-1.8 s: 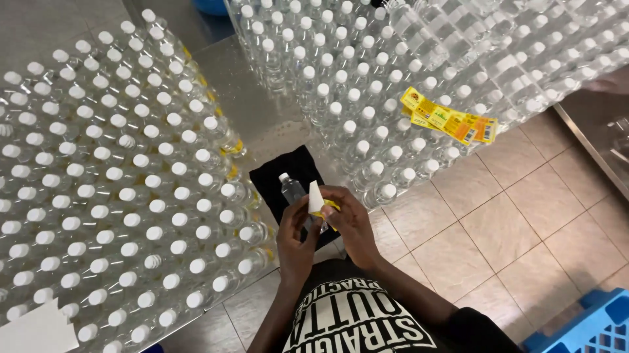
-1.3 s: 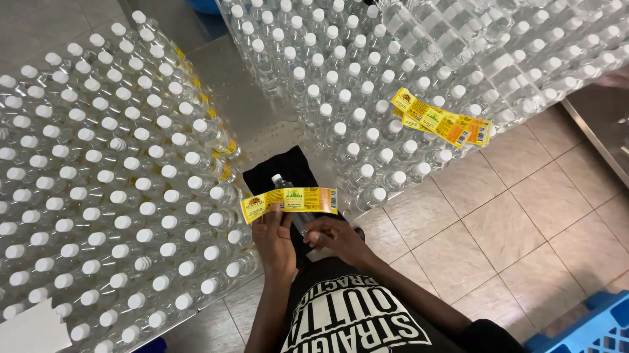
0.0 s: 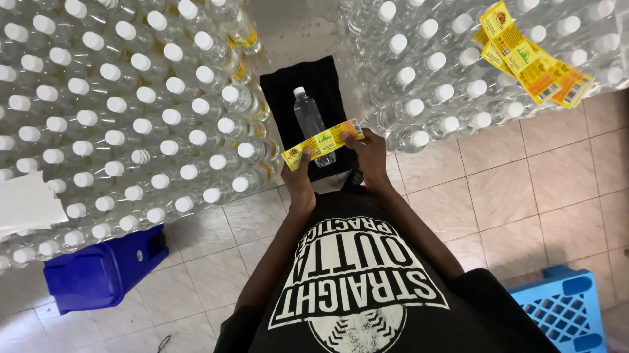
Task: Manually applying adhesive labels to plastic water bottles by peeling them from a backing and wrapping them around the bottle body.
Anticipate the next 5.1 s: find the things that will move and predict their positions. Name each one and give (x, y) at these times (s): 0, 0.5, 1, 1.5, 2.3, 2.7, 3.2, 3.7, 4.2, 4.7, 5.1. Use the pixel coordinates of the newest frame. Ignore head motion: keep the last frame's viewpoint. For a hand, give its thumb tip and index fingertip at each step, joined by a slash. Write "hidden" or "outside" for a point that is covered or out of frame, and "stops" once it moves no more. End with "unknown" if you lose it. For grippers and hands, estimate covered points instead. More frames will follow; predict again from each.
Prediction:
clear water bottle with white cap: (312, 126) (312, 126) (312, 126) (312, 126) (316, 125) (328, 121) (313, 128) (327, 136) (372, 139) (410, 135) (394, 162)
yellow adhesive label: (322, 143) (321, 146) (320, 147) (320, 147) (315, 138) (345, 135) (338, 128) (343, 152) (321, 121) (364, 108) (360, 155)
left hand: (309, 146)/(303, 150) (307, 146)/(301, 149) (306, 147)/(300, 150) (306, 147)/(300, 149) (310, 142)/(303, 145) (296, 135)/(287, 119) (306, 104)/(284, 100) (337, 119)/(315, 101) (399, 158)/(367, 98) (375, 148)/(369, 118) (374, 172)/(366, 137)
right hand: (341, 134)/(346, 133) (335, 136)/(339, 134) (336, 139)/(340, 136) (335, 140)/(338, 138) (327, 139)/(332, 134) (340, 156)/(351, 125) (332, 161)/(348, 128) (344, 155)/(350, 118) (356, 158)/(380, 120) (383, 144)/(420, 110) (371, 191)/(385, 141)

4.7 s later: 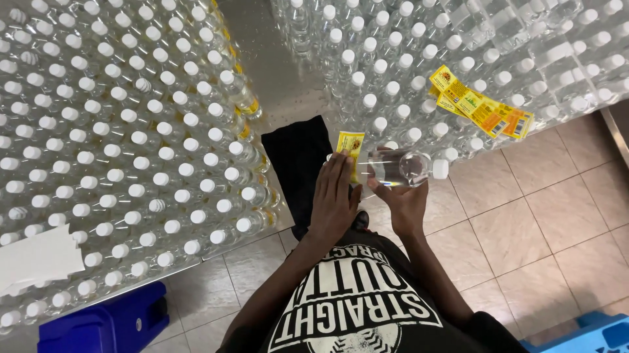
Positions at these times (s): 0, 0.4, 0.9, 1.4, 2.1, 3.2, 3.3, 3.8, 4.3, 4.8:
clear water bottle with white cap: (386, 169) (379, 194) (296, 125) (254, 114) stops
yellow adhesive label: (350, 154) (352, 196) (287, 135) (261, 127) stops
black cloth: (298, 167) (298, 167) (310, 173) (307, 167) (305, 173) (327, 162) stops
left hand: (360, 183)/(351, 158) (365, 208)/(354, 177) (314, 165)/(299, 155) (333, 219)/(332, 205) (326, 138)/(318, 134) (382, 191)/(377, 171) (376, 189)/(373, 170) (331, 220)/(327, 227) (300, 257)/(293, 255) (303, 254)/(301, 251)
right hand: (365, 178)/(392, 148) (360, 219)/(366, 176) (291, 139)/(299, 107) (251, 128)/(260, 95) (343, 201)/(352, 196) (394, 197)/(417, 175) (394, 199)/(420, 176) (292, 57)/(303, 25) (292, 42)/(293, 6) (309, 146)/(326, 123)

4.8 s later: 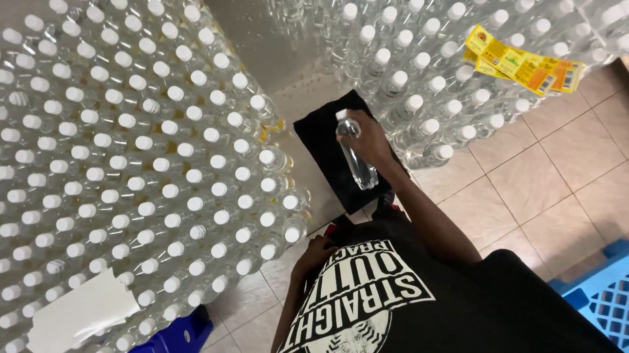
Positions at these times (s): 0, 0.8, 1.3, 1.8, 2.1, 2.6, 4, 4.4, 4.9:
yellow adhesive label: (511, 61) (510, 59) (520, 63) (508, 80) (442, 128) (451, 143) (414, 143) (447, 157) (448, 143)
left hand: (342, 246)/(338, 242) (378, 220)/(375, 217) (433, 173)/(428, 160) (448, 149)/(438, 126) (428, 130)/(415, 116) (432, 147)/(428, 137) (395, 141)/(380, 121) (441, 143)/(421, 120) (439, 171)/(433, 137)
right hand: (335, 137)/(347, 110) (497, 91)/(490, 66) (529, 78)/(524, 76) (522, 93)/(531, 92) (469, 133)/(475, 121) (444, 153)/(451, 122) (463, 156)/(458, 158) (470, 141)/(463, 134) (461, 141)/(455, 138)

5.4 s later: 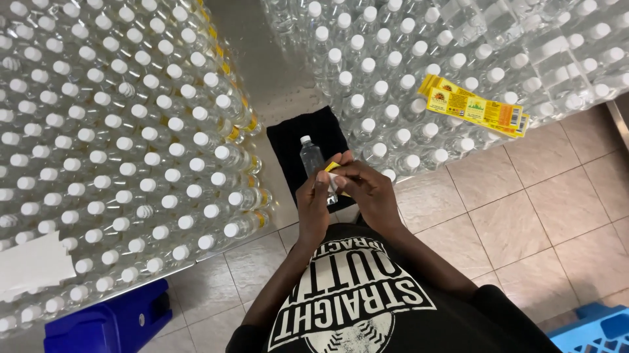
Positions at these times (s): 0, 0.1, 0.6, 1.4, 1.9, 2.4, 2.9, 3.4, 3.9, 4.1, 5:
yellow adhesive label: (332, 175) (323, 180) (321, 160) (330, 147) (305, 179) (317, 174) (322, 199) (329, 169) (319, 170) (315, 175) (322, 186)
white backing paper strip: hidden (318, 175) (182, 195) (38, 253) stops
left hand: (322, 173)/(336, 154) (298, 169)/(320, 152) (96, 225)/(102, 203) (15, 250)/outside (291, 179)/(309, 169) (312, 178)/(312, 164) (320, 194)/(309, 173) (313, 203)/(307, 200) (309, 174)/(306, 177) (308, 179)/(305, 184) (314, 187)/(311, 193)
right hand: (337, 179)/(333, 172) (335, 174)/(332, 168) (358, 152)/(357, 147) (357, 150)/(349, 141) (336, 202)/(320, 206) (346, 212)/(336, 207) (332, 182)/(335, 178) (347, 161)/(345, 162) (334, 169)/(337, 170) (328, 171)/(334, 171) (333, 184)/(340, 180)

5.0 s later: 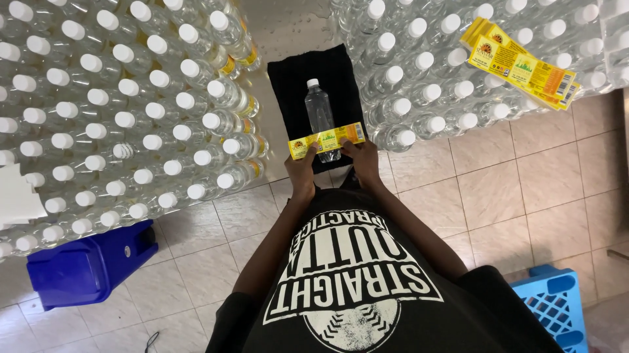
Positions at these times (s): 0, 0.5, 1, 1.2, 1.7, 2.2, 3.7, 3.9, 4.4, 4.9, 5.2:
clear water bottle with white cap: (321, 120) (321, 120) (321, 120) (322, 115) (303, 128) (303, 134) (348, 204) (322, 219) (309, 217) (210, 178) (237, 170)
yellow adhesive label: (326, 140) (326, 141) (326, 137) (320, 134) (341, 139) (342, 129) (313, 143) (311, 158) (291, 166) (244, 202) (253, 197)
left hand: (319, 141)/(314, 147) (318, 141)/(314, 147) (321, 137)/(315, 142) (320, 136)/(313, 140) (294, 135)/(277, 95) (313, 120)/(286, 105) (329, 162)/(307, 154) (315, 185)/(303, 165) (307, 175)/(295, 162) (250, 209)/(219, 179) (262, 197)/(235, 171)
right hand: (339, 139)/(346, 135) (339, 141)/(345, 135) (336, 135)/(345, 131) (334, 132)/(335, 134) (337, 167)/(344, 137) (319, 167)/(338, 123) (333, 221)/(358, 184) (314, 231)/(318, 218) (327, 254)/(300, 217) (250, 214)/(242, 146) (246, 206)/(244, 129)

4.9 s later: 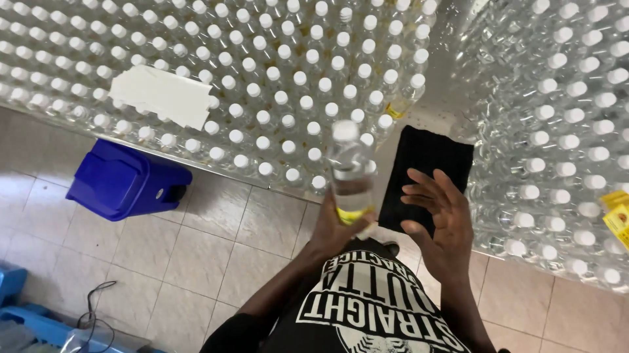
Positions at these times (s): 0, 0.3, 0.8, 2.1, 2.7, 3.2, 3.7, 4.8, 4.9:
clear water bottle with white cap: (351, 178) (369, 185) (424, 133) (400, 101) stops
yellow adhesive label: (354, 213) (360, 213) (408, 141) hidden (401, 116) stops
clear water bottle with white cap: hidden hidden hidden hidden (483, 118) (436, 191) (501, 208) stops
yellow adhesive label: (619, 224) (619, 224) (619, 224) (619, 224) (619, 224) (619, 224) outside (549, 266) (537, 260)
left hand: (376, 220)/(358, 183) (383, 217)/(370, 185) (413, 227)/(407, 183) (393, 225)/(394, 213) (411, 230)/(410, 227) (418, 266)/(425, 275) (461, 301)/(469, 306) (543, 250)/(545, 235) (529, 246)/(532, 234)
right hand: (407, 221)/(439, 169) (390, 215)/(427, 159) (412, 137)/(447, 120) (503, 32)/outside (460, 125)/(500, 118) (421, 176)/(436, 165) (592, 224)/(606, 210) (548, 263)/(581, 253) (532, 256)/(561, 245)

